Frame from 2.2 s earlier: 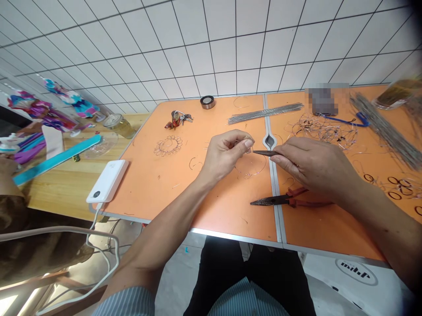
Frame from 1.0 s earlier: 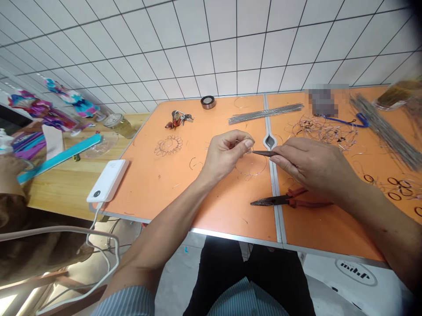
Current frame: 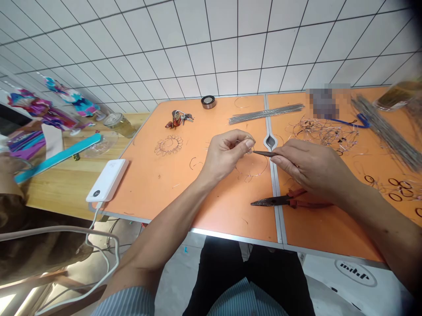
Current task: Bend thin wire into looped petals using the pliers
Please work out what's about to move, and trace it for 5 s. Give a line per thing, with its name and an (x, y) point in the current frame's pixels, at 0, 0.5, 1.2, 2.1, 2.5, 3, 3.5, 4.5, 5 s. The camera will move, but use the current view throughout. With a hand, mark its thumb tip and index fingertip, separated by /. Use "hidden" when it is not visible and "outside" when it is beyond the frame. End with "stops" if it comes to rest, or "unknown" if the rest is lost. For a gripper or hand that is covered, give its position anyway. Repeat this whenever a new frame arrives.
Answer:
small yellow-handled pliers: (270, 154) (270, 154) hidden (272, 155) (272, 157) (271, 157) (271, 156) (272, 169) (272, 169)
left hand: (266, 140)/(253, 148) (266, 138)/(252, 148) (266, 140)/(253, 149) (265, 141)/(253, 146) (265, 142)/(253, 146) (263, 138)/(253, 145) (263, 138)/(252, 144) (272, 145)/(261, 149) (269, 142)/(258, 149)

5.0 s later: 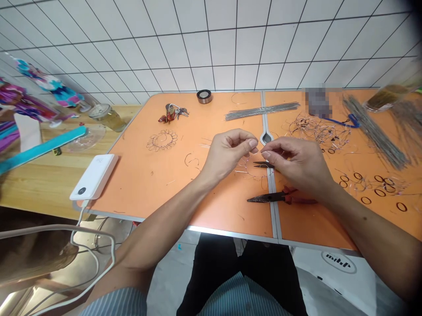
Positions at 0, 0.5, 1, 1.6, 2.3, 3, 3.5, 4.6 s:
left hand: (269, 138)/(256, 145) (270, 141)/(258, 148) (272, 143)/(262, 149) (269, 148)/(255, 147) (257, 143)/(248, 147) (252, 138)/(250, 141) (256, 143)/(248, 145) (247, 133)/(243, 137)
right hand: (263, 151)/(263, 158) (263, 151)/(262, 159) (257, 154)/(259, 159) (260, 145)/(267, 153) (256, 142)/(261, 153) (261, 145)/(268, 155) (258, 147)/(263, 157) (257, 143)/(263, 148)

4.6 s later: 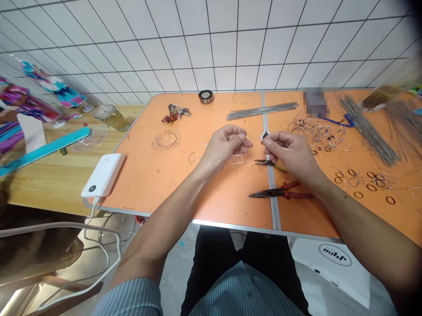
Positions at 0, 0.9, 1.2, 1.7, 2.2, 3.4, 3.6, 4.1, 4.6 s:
wire ring with looped petals: (251, 157) (253, 167) (253, 168) (252, 163) stops
left hand: (249, 133)/(245, 136) (254, 151)/(256, 148) (254, 150)/(254, 149) (254, 138)/(252, 143) (261, 146)/(253, 151) (256, 144)/(253, 147) (254, 144)/(254, 145) (255, 145)/(253, 140) (261, 147)/(252, 142)
right hand: (258, 142)/(264, 147) (260, 147)/(257, 147) (260, 146)/(257, 145) (255, 151)/(256, 153) (256, 150)/(258, 150) (260, 147)/(261, 148) (257, 147)/(260, 148) (256, 145)/(259, 148) (255, 149)/(257, 148)

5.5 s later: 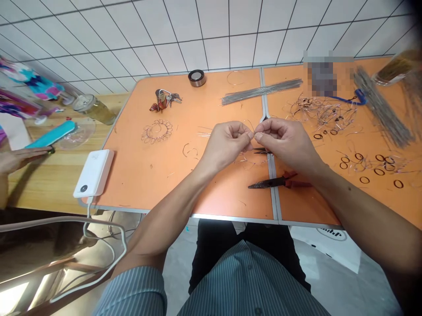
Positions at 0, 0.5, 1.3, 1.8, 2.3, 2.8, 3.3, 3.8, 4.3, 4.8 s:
wire ring with looped petals: (248, 149) (218, 120) (193, 103) (192, 104) (187, 101) (189, 101) stops
left hand: (257, 133)/(251, 141) (216, 95)/(210, 100) (179, 82)/(178, 88) (175, 83)/(171, 87) (169, 83)/(167, 86) (171, 84)/(169, 86) (172, 83)/(171, 84) stops
right hand: (254, 137)/(256, 137) (268, 131)/(264, 129) (237, 133)/(233, 135) (221, 128)/(218, 132) (217, 121)/(214, 126) (227, 130)/(228, 135) (225, 124)/(224, 129) (228, 129)/(227, 134) (233, 133)/(232, 136) (233, 134)/(231, 134)

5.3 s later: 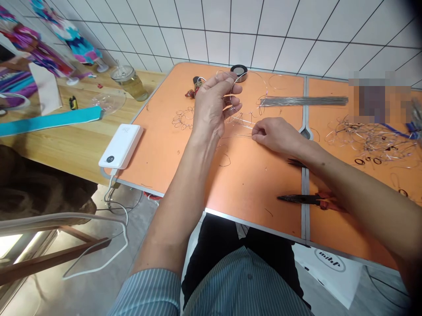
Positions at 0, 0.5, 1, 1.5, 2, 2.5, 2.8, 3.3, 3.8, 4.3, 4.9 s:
wire ring with looped petals: (245, 97) (243, 95) (241, 92) stops
left hand: (234, 75)/(230, 71) (232, 72)/(227, 68) (230, 73)/(229, 75) (227, 69)/(223, 72) (225, 67)/(221, 74) (229, 73)/(219, 55) (231, 70)/(218, 68) (230, 71)/(222, 70) stops
right hand: (257, 136)/(255, 139) (265, 131)/(262, 135) unknown

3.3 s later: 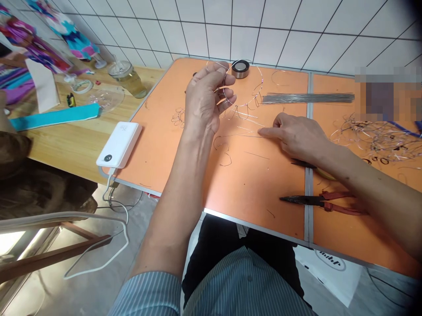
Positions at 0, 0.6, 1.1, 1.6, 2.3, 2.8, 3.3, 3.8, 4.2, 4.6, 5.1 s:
wire ring with looped petals: (242, 88) (240, 88) (241, 87) (241, 87) (243, 87) (243, 88) (243, 95) (242, 94) (244, 95) (244, 97) (240, 93)
short thin wire piece: (258, 155) (258, 155) (258, 155) (258, 155) (258, 155) (258, 155) (258, 155) (258, 155) (255, 146) (252, 139) (252, 159)
left hand: (231, 66)/(222, 65) (229, 65)/(222, 68) (232, 65)/(223, 68) (229, 62)/(223, 67) (233, 66)/(222, 47) (229, 66)/(227, 65) (230, 71)/(230, 72) (232, 68)/(225, 58) (235, 67)/(230, 71) (235, 68)/(231, 72) (231, 68)/(225, 72)
right hand: (279, 134)/(260, 133) (275, 133)/(259, 133) (274, 124)/(259, 125) (271, 122)/(256, 124) (268, 133)/(250, 134) (261, 129)/(254, 132) (266, 137)/(261, 137) (268, 135)/(260, 132) (261, 153)/(253, 153) (266, 160)/(255, 152) (264, 163)/(256, 162)

